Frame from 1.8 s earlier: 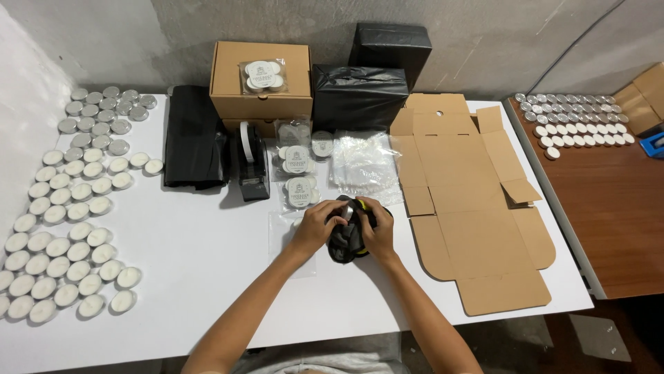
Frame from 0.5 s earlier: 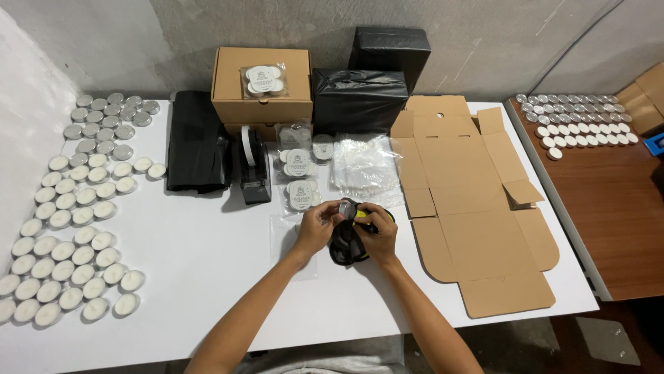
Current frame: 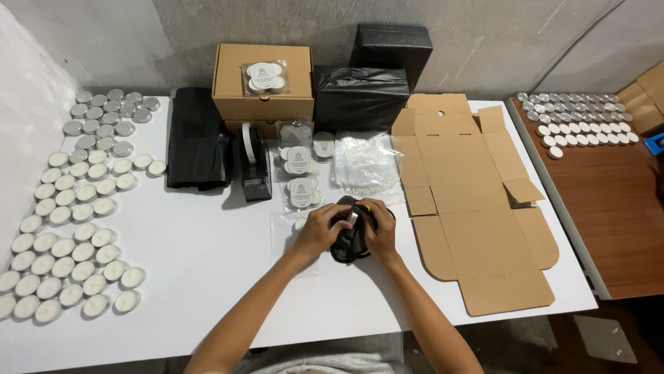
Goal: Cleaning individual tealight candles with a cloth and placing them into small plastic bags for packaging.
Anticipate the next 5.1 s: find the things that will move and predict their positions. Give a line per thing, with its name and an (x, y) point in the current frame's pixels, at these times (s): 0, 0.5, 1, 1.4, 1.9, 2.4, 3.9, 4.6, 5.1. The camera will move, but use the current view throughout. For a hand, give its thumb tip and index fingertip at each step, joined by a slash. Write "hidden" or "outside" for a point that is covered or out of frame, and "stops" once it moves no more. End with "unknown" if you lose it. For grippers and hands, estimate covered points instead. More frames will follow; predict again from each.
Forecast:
white tealight candle in metal cup: (352, 218) (353, 214) (349, 208) (342, 203) (348, 208) (345, 208) (344, 204) (349, 211) (353, 216)
left hand: (352, 219)/(352, 207) (354, 218)/(353, 204) (350, 213)/(349, 198) (343, 208)/(342, 193) (348, 213)/(345, 199) (346, 212)/(346, 200) (342, 208)/(342, 196) (347, 212)/(349, 201) (351, 216)/(352, 204)
right hand: (365, 209)/(357, 203) (365, 209)/(365, 198) (358, 214)/(357, 201) (350, 225)/(355, 202) (360, 211)/(359, 196) (358, 213)/(353, 205) (352, 218)/(351, 211) (362, 209)/(356, 203) (364, 205)/(360, 201)

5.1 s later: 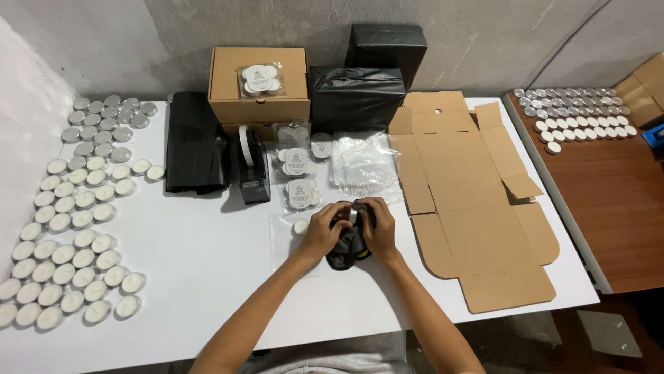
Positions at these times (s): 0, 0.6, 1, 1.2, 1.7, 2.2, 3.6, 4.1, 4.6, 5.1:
white tealight candle in metal cup: (352, 216) (349, 210) (345, 210) (348, 211) (352, 217) (349, 215) (350, 216) (348, 210) (341, 206) (351, 218)
left hand: (350, 216)/(351, 204) (348, 216)/(346, 202) (346, 215)/(346, 201) (347, 214)/(349, 201) (350, 220)/(349, 208) (348, 219)/(347, 206) (346, 218)/(347, 204) (346, 213)/(345, 196) (339, 209)/(342, 193) (349, 222)/(349, 205)
right hand: (363, 205)/(359, 202) (352, 221)/(350, 217) (351, 225)/(350, 224) (355, 218)/(358, 216) (361, 209)/(360, 200) (360, 208)/(356, 202) (361, 210)/(357, 204) (356, 213)/(353, 207) (355, 219)/(355, 212) (362, 210)/(355, 204)

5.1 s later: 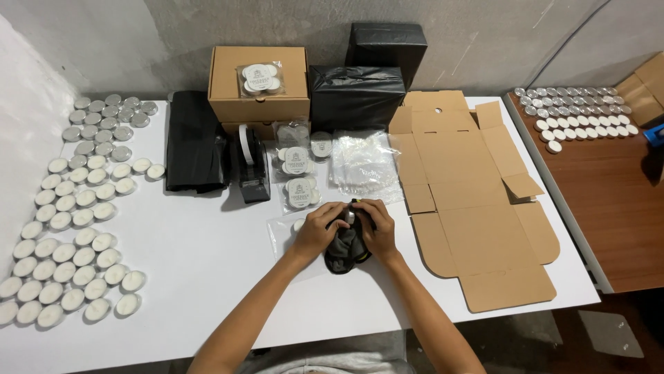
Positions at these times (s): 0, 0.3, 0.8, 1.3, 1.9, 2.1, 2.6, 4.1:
white tealight candle in metal cup: (350, 217) (344, 208) (345, 208) (349, 215) (350, 213) (346, 208) (344, 206) (340, 203)
left hand: (348, 221)/(348, 204) (343, 213)/(343, 198) (343, 212)/(344, 195) (348, 217)/(347, 201) (348, 218)/(348, 201) (344, 211)/(345, 195) (341, 212)/(342, 194) (345, 211)/(341, 191)

